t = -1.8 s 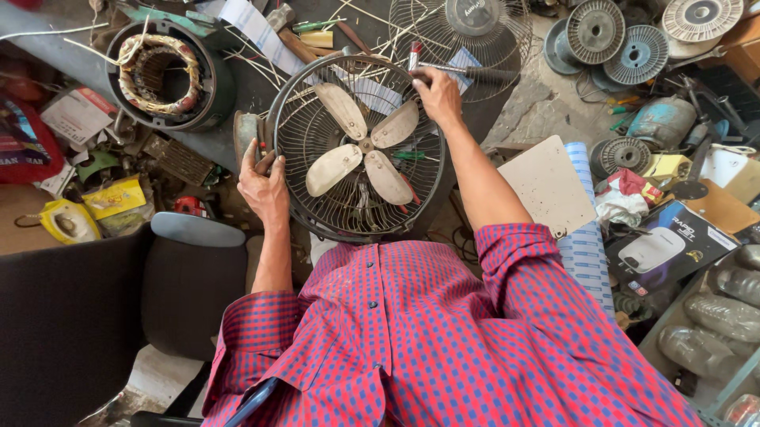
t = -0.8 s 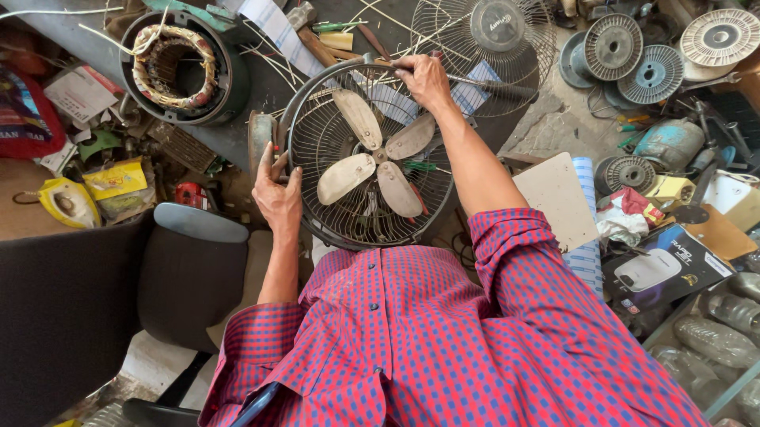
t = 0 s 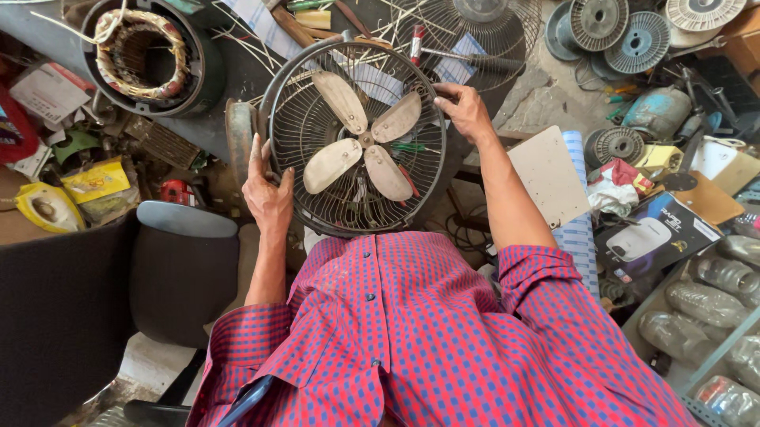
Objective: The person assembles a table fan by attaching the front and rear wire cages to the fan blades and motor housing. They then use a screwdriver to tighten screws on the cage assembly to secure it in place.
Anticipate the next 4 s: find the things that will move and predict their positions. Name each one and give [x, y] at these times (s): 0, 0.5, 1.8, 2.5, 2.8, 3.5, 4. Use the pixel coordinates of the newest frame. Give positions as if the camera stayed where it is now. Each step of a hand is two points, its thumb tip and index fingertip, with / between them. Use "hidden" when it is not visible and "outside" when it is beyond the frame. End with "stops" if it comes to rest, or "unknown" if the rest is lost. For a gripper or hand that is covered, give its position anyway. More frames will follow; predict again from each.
table fan with blades and rear cage: [357, 139] [358, 140] [348, 160] [345, 162] [342, 162] [338, 168] [335, 170]
left hand: [291, 171]/[252, 133] [290, 176]/[257, 136] [310, 238]/[269, 211] [312, 236]/[274, 207] [307, 240]/[275, 208] [295, 254]/[287, 236] [293, 255]/[291, 241]
right hand: [439, 102]/[434, 89] [439, 128]/[439, 108] [407, 222]/[421, 196] [396, 232]/[415, 203] [396, 232]/[414, 205] [395, 248]/[407, 221] [417, 239]/[416, 223]

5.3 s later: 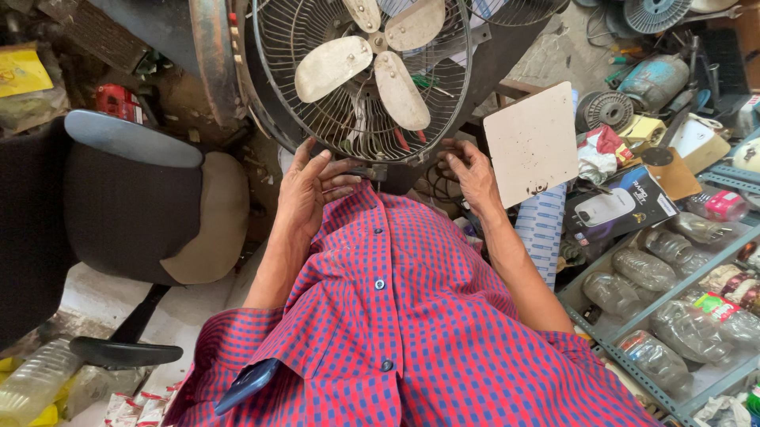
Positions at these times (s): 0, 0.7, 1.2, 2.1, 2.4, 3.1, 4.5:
table fan with blades and rear cage: [367, 55] [372, 47] [370, 18] stops
front wire cage with grey logo disc: [517, 8] [517, 8] outside outside outside outside outside
left hand: [322, 154]/[312, 139] [330, 144]/[321, 132] [331, 126]/[323, 112] [326, 123]/[323, 113] [325, 119]/[324, 105] [335, 115]/[327, 104] [338, 111]/[321, 100]
right hand: [447, 156]/[443, 145] [510, 38]/[522, 12] outside outside outside outside [510, 8]/outside

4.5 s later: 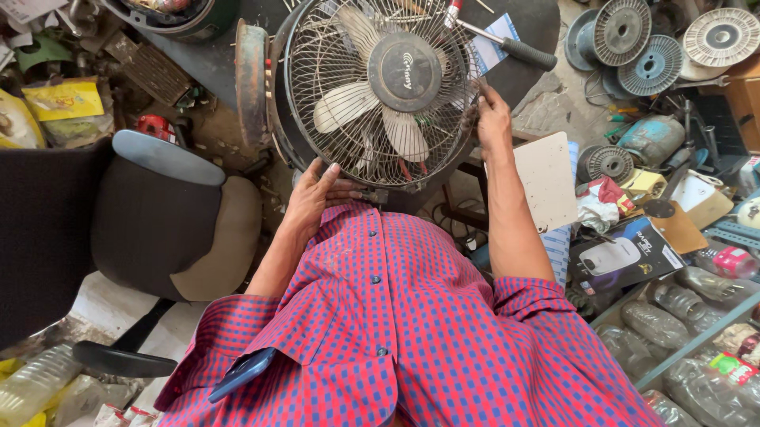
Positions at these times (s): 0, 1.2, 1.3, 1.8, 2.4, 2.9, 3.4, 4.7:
table fan with blades and rear cage: [370, 95] [368, 100] [368, 100] [369, 93] [360, 108] [364, 106] [365, 105] [369, 101]
front wire cage with grey logo disc: [400, 77] [396, 80] [397, 81] [392, 80] [382, 94] [385, 91] stops
left hand: [335, 165]/[319, 157] [332, 169]/[317, 162] [333, 170]/[317, 162] [332, 176]/[321, 168] [372, 174]/[310, 137] [380, 169]/[308, 131] [379, 167]/[305, 133] [361, 151]/[272, 143]
right hand: [482, 98]/[475, 83] [411, 159]/[420, 63] [421, 150]/[424, 56] [436, 89]/[455, 34] [424, 84]/[444, 31] [431, 82]/[448, 34] [432, 84]/[446, 37] [433, 82]/[456, 31]

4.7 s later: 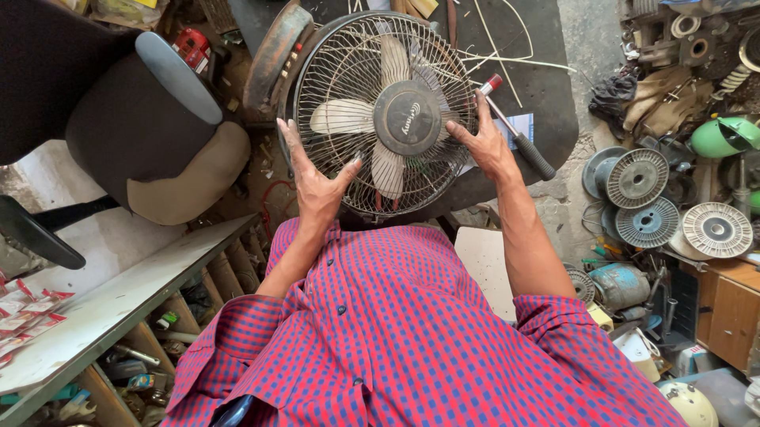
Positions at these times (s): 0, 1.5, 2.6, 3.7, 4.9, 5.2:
front wire cage with grey logo disc: [404, 117] [406, 117] [394, 110] [399, 95] stops
left hand: [360, 161]/[279, 122] [359, 164]/[276, 122] [350, 156]/[285, 117] [412, 184]/[445, 145] [404, 187]/[444, 148] [402, 187]/[442, 149]
right hand: [447, 125]/[482, 91] [469, 123]/[476, 104] [460, 146]/[457, 136] [431, 183]/[433, 170] [431, 177]/[432, 164] [428, 175]/[431, 162]

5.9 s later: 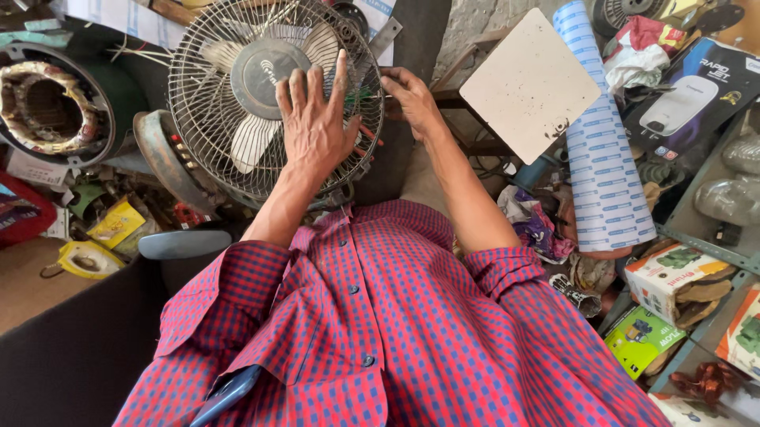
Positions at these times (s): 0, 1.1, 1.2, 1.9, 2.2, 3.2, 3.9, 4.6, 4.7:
table fan with blades and rear cage: [275, 104] [287, 141] [286, 142] [278, 141] [275, 141] [264, 127] [272, 125] [287, 126] [287, 124]
front wire cage with grey logo disc: [272, 82] [290, 150] [289, 150] [287, 154] [287, 154] [285, 136] [291, 126] [287, 101] [288, 101]
left hand: [358, 121]/[338, 54] [368, 163]/[351, 109] [368, 157]/[349, 102] [366, 162]/[346, 102] [367, 163]/[349, 102] [273, 122]/[207, 87] [251, 143]/[159, 129] [240, 119]/[156, 108] [243, 115]/[161, 107]
right hand: [386, 82]/[380, 77] [352, 75]/[345, 70] [353, 76]/[346, 71] [275, 49]/[277, 47] [274, 52]/[275, 50] [260, 46]/[265, 24] [295, 45]/[298, 5] [401, 144]/[404, 120] [399, 160]/[408, 129]

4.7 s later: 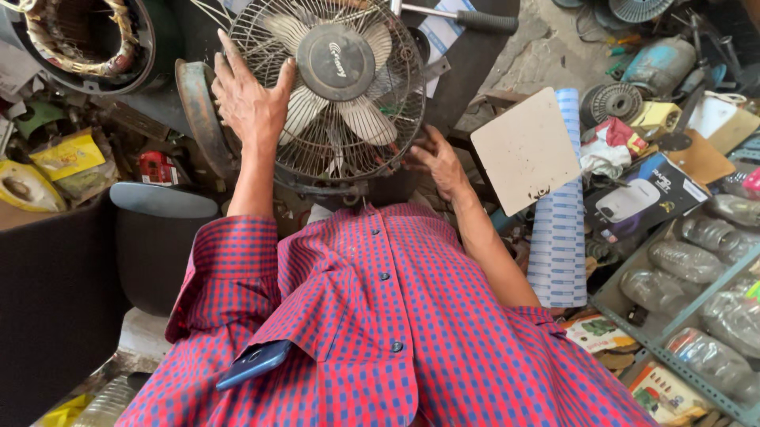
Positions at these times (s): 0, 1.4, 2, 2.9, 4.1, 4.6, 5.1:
table fan with blades and rear cage: [325, 88] [319, 75] stops
front wire cage with grey logo disc: [334, 66] [330, 42] [326, 45] [329, 47] [319, 44] stops
green-handled screwdriver: [395, 101] [395, 101] [395, 101] [395, 101] [471, 114] [509, 118] [460, 118]
left hand: [290, 66]/[217, 32] [354, 167]/[356, 105] [364, 166]/[373, 95] [362, 165]/[373, 97] [350, 164]/[352, 95] stops
right hand: [416, 150]/[425, 127] [377, 160]/[398, 136] [394, 142]/[399, 128] [408, 147]/[403, 137] [480, 126]/[483, 113] [524, 126]/[524, 114] [474, 114]/[467, 103]

